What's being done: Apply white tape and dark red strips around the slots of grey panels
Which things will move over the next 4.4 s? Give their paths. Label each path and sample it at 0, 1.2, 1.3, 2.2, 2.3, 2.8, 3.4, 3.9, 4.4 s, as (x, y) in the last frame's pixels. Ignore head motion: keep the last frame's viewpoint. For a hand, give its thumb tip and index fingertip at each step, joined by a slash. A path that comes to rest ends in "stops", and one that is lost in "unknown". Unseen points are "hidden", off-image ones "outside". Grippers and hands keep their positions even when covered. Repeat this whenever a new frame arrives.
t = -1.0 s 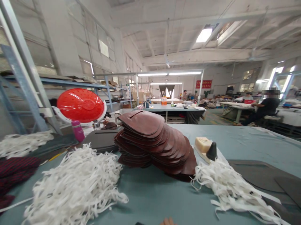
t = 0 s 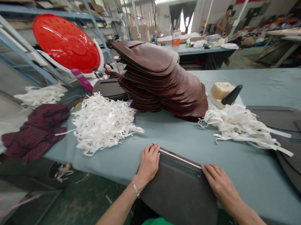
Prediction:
grey slotted panel with dark red reverse: (178, 186) (178, 181) (175, 177) (180, 179) (179, 181) (177, 179) (176, 176) (176, 179) (161, 168)
left hand: (159, 155)/(161, 146) (161, 156)/(164, 149) (155, 152)/(159, 147) (156, 155)/(153, 151) (154, 153)/(153, 150) (153, 153)/(153, 149) (152, 153)/(153, 151) (152, 153)/(154, 150) (139, 146)/(142, 143)
right hand: (210, 176)/(202, 169) (198, 165)/(196, 163) (193, 157)/(196, 159) (165, 155)/(162, 155) (166, 155)/(162, 155) (164, 152)/(161, 152) (157, 144)/(156, 146) (159, 151)/(156, 150) (153, 139)/(154, 142)

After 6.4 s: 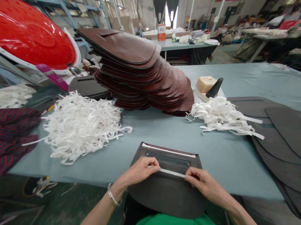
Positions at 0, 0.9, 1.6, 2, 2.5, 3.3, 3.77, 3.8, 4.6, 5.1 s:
grey slotted panel with dark red reverse: (167, 182) (167, 182) (167, 182) (167, 182) (167, 182) (162, 178) (156, 170) (156, 170) (158, 168) (157, 173)
white tape strip: (173, 173) (165, 158) (165, 157) (165, 157) (165, 157) (159, 158) (153, 150) (153, 150) (161, 155) (158, 154)
left hand: (160, 167)/(159, 171) (140, 156)/(141, 158) (140, 156)/(140, 158) (142, 156)/(144, 156) (151, 167)/(154, 156) (141, 155)/(141, 147) (131, 143)/(129, 135) (131, 143)/(128, 135) (139, 151)/(142, 143) (141, 152)/(146, 146)
right hand: (186, 176)/(190, 183) (186, 160)/(188, 163) (185, 159)/(188, 162) (188, 159)/(189, 163) (189, 159)/(189, 163) (168, 161)/(165, 162) (167, 157)/(166, 155) (168, 157)/(167, 156) (145, 147)/(142, 146) (169, 164)/(164, 158)

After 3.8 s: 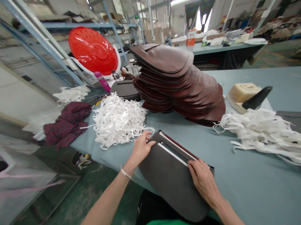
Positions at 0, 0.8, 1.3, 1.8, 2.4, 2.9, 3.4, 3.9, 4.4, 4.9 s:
grey slotted panel with dark red reverse: (176, 176) (177, 175) (176, 180) (178, 179) (177, 177) (180, 169) (179, 160) (174, 155) stops
white tape strip: (174, 155) (180, 162) (177, 161) (182, 165) (180, 162) (186, 170) (171, 168) (172, 160) stops
white tape strip: hidden hidden hidden hidden hidden hidden (145, 129) (152, 134) (182, 167) (177, 162)
left hand: (153, 143)/(152, 135) (160, 153)/(164, 146) (162, 154)/(166, 150) (162, 154)/(167, 150) (179, 172)/(179, 159) (178, 170)/(178, 155) (155, 146)/(161, 143) (141, 132)/(144, 130) (183, 153)/(185, 152) (161, 156)/(162, 160)
right hand: (189, 167)/(188, 165) (165, 150)/(162, 148) (189, 175)/(184, 166) (205, 186)/(199, 180) (186, 173)/(182, 166) (187, 197)/(181, 192) (165, 148)/(165, 149) (156, 138)/(161, 142) (183, 158)/(183, 164) (193, 167)/(195, 173)

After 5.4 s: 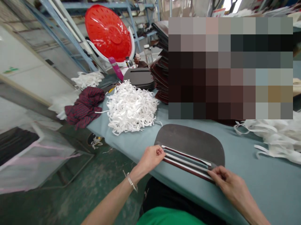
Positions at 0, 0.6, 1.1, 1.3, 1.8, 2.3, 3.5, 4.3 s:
left hand: (164, 153)/(164, 156) (159, 151)/(160, 154) (159, 151)/(160, 152) (160, 152)/(163, 152) (169, 167)/(175, 157) (191, 170)/(193, 160) (205, 179)/(208, 163) (181, 169)/(185, 158)
right hand: (210, 172)/(214, 179) (208, 172)/(211, 178) (209, 171)/(211, 177) (211, 171)/(212, 177) (213, 172)/(213, 176) (210, 166)/(213, 168) (214, 163)/(213, 165) (210, 164)/(213, 165)

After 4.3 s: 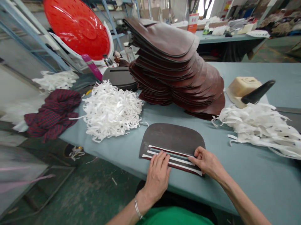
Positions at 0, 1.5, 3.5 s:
left hand: (168, 167)/(171, 156) (149, 151)/(151, 142) (151, 154)/(159, 145)
right hand: (194, 157)/(197, 158) (158, 145)/(154, 145) (177, 173)/(175, 164)

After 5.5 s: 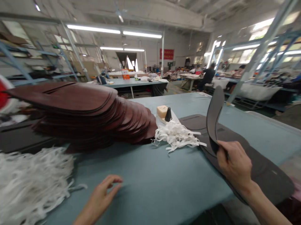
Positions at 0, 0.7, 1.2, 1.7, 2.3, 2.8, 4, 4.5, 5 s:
grey slotted panel: (214, 122) outside outside outside (128, 221) (142, 207) stops
white tape strip: hidden hidden hidden hidden hidden (173, 146) (133, 176) (144, 204) (146, 185)
left hand: (121, 185)/(122, 183) (94, 216)/(95, 205) outside/(97, 218) outside (102, 218)/(103, 209) (132, 169)/(134, 163) (130, 177)/(129, 183) (116, 211)/(115, 218) (114, 195)/(114, 201)
right hand: (219, 151)/(216, 143) (163, 181)/(163, 180) (149, 183)/(148, 180) (159, 191)/(154, 188) (157, 191)/(155, 180) (167, 153)/(165, 149) (137, 174)/(137, 177) (165, 196)/(168, 201) unknown

